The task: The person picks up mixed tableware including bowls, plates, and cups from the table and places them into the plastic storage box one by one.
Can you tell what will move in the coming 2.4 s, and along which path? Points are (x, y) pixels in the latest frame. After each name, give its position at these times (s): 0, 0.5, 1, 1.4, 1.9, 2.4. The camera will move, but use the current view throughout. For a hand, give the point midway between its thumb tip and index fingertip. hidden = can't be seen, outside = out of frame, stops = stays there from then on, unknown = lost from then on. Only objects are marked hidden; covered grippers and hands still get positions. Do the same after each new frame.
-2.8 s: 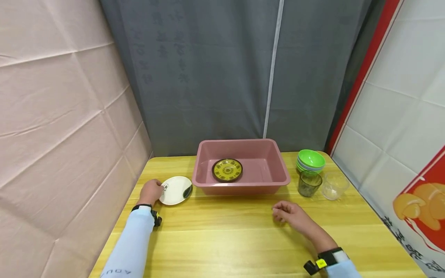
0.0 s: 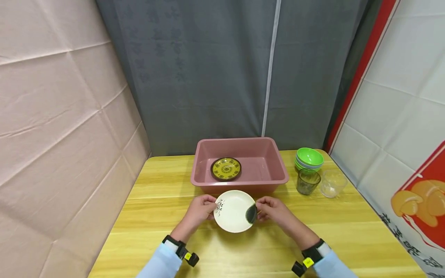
white plate with dark leaf pattern: (235, 211) (238, 211) (240, 211) (243, 210) (245, 209) (245, 199)
left hand: (217, 206) (221, 206) (222, 207) (217, 207) (197, 205) (183, 194)
right hand: (255, 207) (256, 208) (258, 208) (260, 207) (263, 204) (263, 196)

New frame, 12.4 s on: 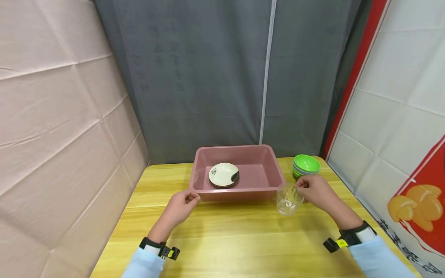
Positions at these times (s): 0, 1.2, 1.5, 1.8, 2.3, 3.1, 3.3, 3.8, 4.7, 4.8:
clear glass cup: (289, 199) (250, 209) (249, 210) (247, 212) (246, 212) (246, 187) (246, 175) (254, 161) (249, 166) (248, 166)
left hand: (199, 201) (240, 203) (238, 202) (236, 204) (235, 205) (233, 178) (235, 168) (242, 156) (239, 160) (238, 161)
right hand: (298, 191) (258, 200) (256, 201) (254, 202) (256, 201) (273, 214) (273, 216) (273, 217) (277, 217) (278, 217)

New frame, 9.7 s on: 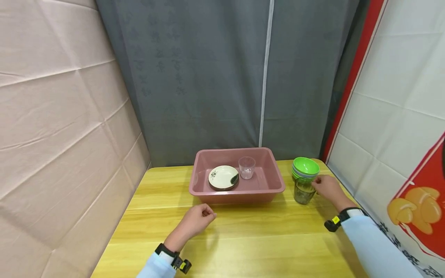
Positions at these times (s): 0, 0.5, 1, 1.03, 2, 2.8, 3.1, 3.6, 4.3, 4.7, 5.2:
smoky green glass cup: (305, 192) (306, 194) (302, 199) (301, 200) (264, 210) (243, 215) (240, 216) (238, 216) (235, 212) (236, 199) (242, 172)
left hand: (214, 218) (214, 216) (215, 215) (215, 215) (224, 211) (234, 212) (232, 211) (228, 211) (224, 205) (225, 190) (230, 167)
right hand: (315, 186) (317, 189) (314, 194) (313, 195) (274, 202) (253, 208) (251, 209) (248, 209) (254, 213) (258, 216) (260, 219)

